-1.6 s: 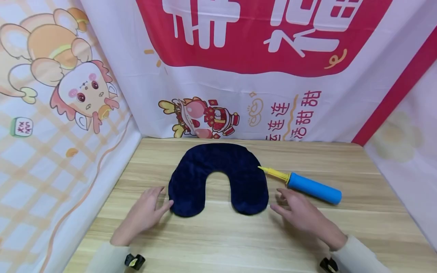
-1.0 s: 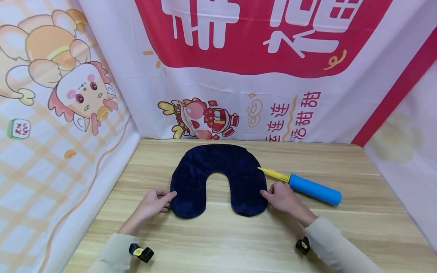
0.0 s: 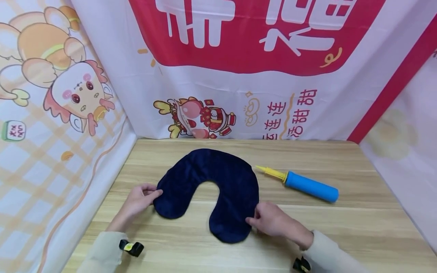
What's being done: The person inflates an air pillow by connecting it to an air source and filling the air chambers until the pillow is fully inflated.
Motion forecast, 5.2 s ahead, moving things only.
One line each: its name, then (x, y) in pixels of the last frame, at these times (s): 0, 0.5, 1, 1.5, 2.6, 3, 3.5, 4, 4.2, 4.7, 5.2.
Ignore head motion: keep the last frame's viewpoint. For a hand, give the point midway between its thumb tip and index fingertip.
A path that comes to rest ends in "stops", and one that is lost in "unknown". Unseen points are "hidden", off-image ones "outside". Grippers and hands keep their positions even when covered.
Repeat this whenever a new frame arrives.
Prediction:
navy U-shaped inflatable neck pillow: (213, 168) (214, 168) (228, 175) (234, 184) (223, 203) (221, 195) (219, 195) (220, 196) (220, 193) (219, 188) (219, 189)
left hand: (157, 191) (155, 203) (161, 178) (170, 196) (171, 179) (168, 173) (207, 221) (210, 224) (211, 218) (210, 206) (210, 209)
right hand: (249, 221) (252, 190) (250, 219) (258, 193) (239, 220) (231, 209) (235, 223) (228, 231) (224, 227) (214, 213) (216, 213)

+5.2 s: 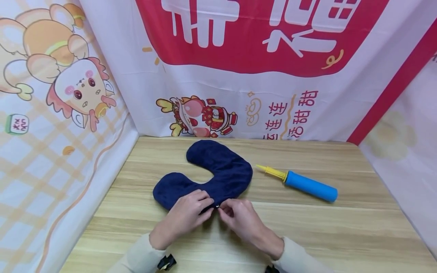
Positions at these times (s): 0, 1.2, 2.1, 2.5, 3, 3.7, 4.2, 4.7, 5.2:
navy U-shaped inflatable neck pillow: (219, 187) (209, 187) (208, 188) (208, 187) (209, 187) (210, 200) (208, 196) (207, 194) (209, 191)
left hand: (211, 206) (203, 205) (208, 200) (205, 203) (205, 207) (196, 225) (189, 208) (184, 202) (211, 204)
right hand: (216, 210) (219, 204) (236, 197) (244, 183) (244, 180) (245, 194) (242, 195) (236, 183) (235, 183)

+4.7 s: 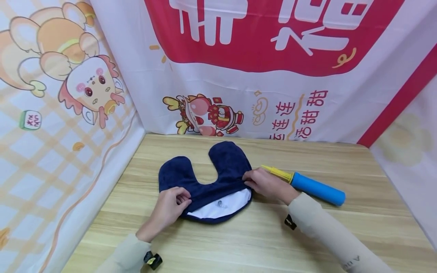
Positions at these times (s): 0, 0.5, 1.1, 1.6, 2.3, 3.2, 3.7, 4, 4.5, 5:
navy U-shaped inflatable neck pillow: (211, 193) (213, 190) (212, 188) (212, 187) (218, 187) (218, 176) (221, 175) stops
blue hand pump with yellow nozzle: (309, 186) (309, 186) (309, 186) (309, 186) (309, 186) (307, 186) (304, 181) (297, 181) (279, 191) (272, 193)
left hand: (188, 200) (215, 203) (216, 202) (218, 200) (222, 192) (220, 180) (222, 176) (223, 175) (225, 173) (226, 173)
right hand: (240, 183) (239, 183) (219, 205) (217, 202) (242, 189) (313, 189) (309, 190) (302, 190) (285, 198) (278, 199)

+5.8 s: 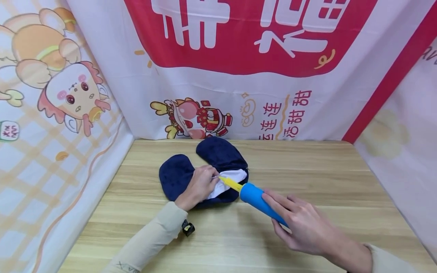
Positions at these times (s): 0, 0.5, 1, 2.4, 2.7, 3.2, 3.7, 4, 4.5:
navy U-shaped inflatable neck pillow: (214, 175) (215, 173) (215, 173) (204, 169) (198, 172) stops
blue hand pump with yellow nozzle: (257, 198) (251, 198) (248, 199) (239, 193) (240, 197) (241, 199) (255, 204) (270, 209) (250, 197)
left hand: (216, 178) (213, 179) (213, 180) (206, 175) (219, 188) (225, 176) (224, 173) stops
right hand: (262, 207) (256, 210) (254, 210) (243, 199) (245, 204) (246, 208) (260, 213) (280, 224) (256, 207)

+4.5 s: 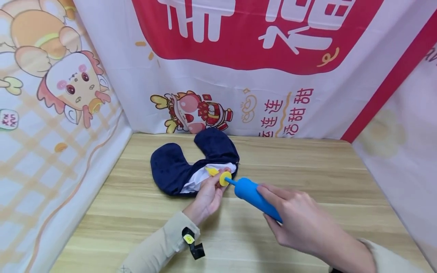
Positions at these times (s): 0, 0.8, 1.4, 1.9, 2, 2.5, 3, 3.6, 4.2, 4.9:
blue hand pump with yellow nozzle: (251, 193) (260, 205) (234, 195) (259, 208) (264, 210) (233, 192) (257, 205) (239, 196) (258, 203) (235, 193)
right hand: (256, 203) (267, 216) (239, 201) (266, 221) (271, 222) (239, 201) (263, 215) (242, 204) (266, 214) (240, 200)

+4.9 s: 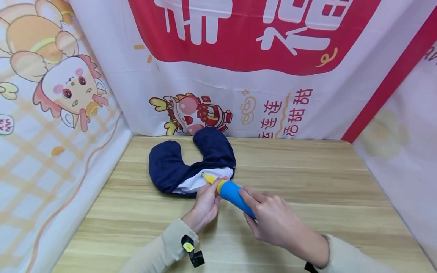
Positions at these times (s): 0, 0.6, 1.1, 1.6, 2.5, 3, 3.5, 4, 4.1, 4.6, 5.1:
blue hand pump with yellow nozzle: (234, 195) (263, 208) (245, 198) (237, 194) (245, 196) (240, 196) (269, 209) (243, 196) (238, 194) (258, 203) (244, 199)
right hand: (239, 202) (269, 221) (249, 208) (241, 204) (247, 205) (244, 206) (277, 222) (247, 204) (244, 202) (264, 214) (248, 210)

